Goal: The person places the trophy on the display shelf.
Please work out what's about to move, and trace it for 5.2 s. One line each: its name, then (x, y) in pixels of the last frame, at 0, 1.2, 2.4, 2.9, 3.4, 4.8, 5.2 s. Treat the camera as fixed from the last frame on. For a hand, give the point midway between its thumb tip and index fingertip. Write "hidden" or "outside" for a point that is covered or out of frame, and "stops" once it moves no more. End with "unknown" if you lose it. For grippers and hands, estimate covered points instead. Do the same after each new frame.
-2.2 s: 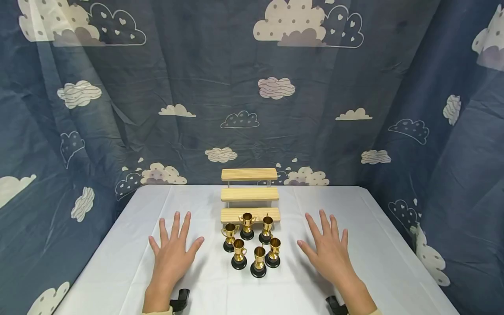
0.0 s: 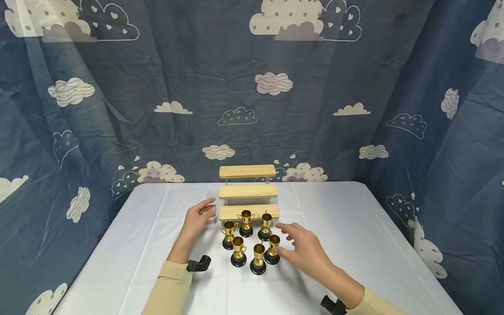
small gold trophy with black base: (272, 249) (273, 250) (272, 250) (273, 250) (275, 244) (271, 224) (268, 222)
left hand: (223, 202) (231, 211) stops
right hand: (281, 235) (278, 242) (278, 240) (278, 240) (281, 234) (277, 213) (275, 212)

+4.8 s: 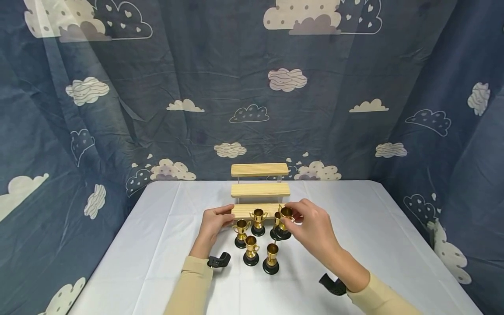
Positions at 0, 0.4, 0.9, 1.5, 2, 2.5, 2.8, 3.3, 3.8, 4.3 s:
small gold trophy with black base: (284, 224) (282, 222) (278, 217) (273, 210) (271, 204) (267, 196) (264, 191) (260, 185) (256, 178) (252, 169)
right hand: (291, 213) (289, 212) (283, 207) (281, 199) (275, 195) (273, 187) (270, 182) (265, 175) (261, 168) (256, 160)

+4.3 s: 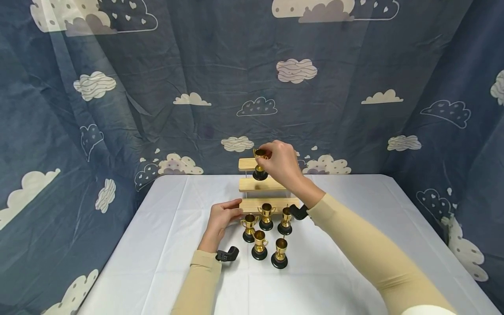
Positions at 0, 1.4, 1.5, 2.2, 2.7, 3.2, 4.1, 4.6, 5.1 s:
small gold trophy with black base: (260, 164) (252, 153) stops
right hand: (264, 155) (254, 142) (255, 142) (255, 142) (256, 142) (259, 138) (272, 144) (276, 156) (278, 172)

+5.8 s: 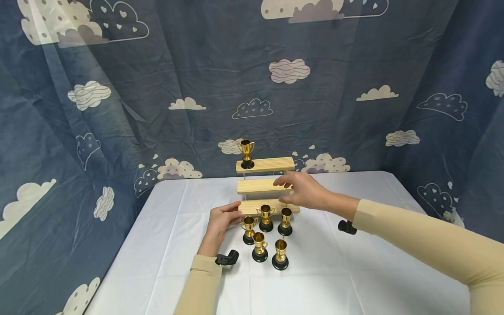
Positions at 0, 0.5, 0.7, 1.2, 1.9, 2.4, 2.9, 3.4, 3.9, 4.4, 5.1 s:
right hand: (283, 192) (288, 201) (290, 205) (291, 211) (290, 214) (291, 216) (291, 217) (292, 217) (293, 215) (293, 212) (293, 209)

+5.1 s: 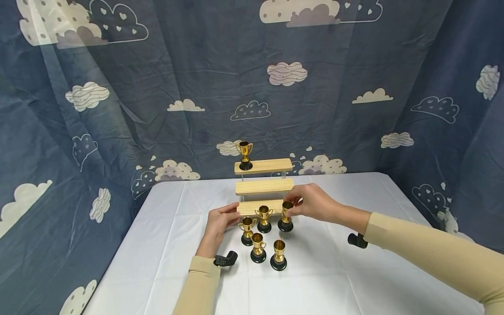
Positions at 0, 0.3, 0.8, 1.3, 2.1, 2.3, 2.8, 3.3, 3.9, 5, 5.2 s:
small gold trophy with black base: (286, 216) (285, 215) (285, 211) (282, 207) (281, 198) (281, 194) (279, 186) (277, 175) (274, 165) (267, 156) (267, 155)
right hand: (291, 210) (290, 208) (289, 203) (287, 199) (286, 190) (286, 187) (284, 178) (282, 168) (279, 158) (273, 147) (272, 147)

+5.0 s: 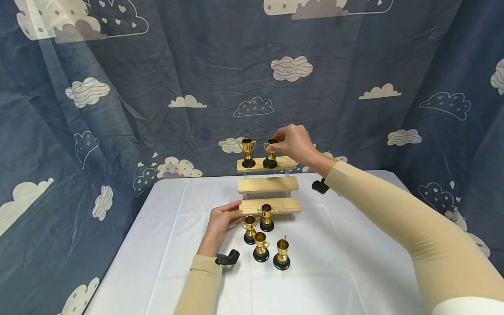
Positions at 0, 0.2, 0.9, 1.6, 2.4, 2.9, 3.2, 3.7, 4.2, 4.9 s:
right hand: (277, 145) (275, 145) (271, 144) (272, 143) (285, 143) (291, 152) (292, 160) (294, 172) (295, 189) (291, 212)

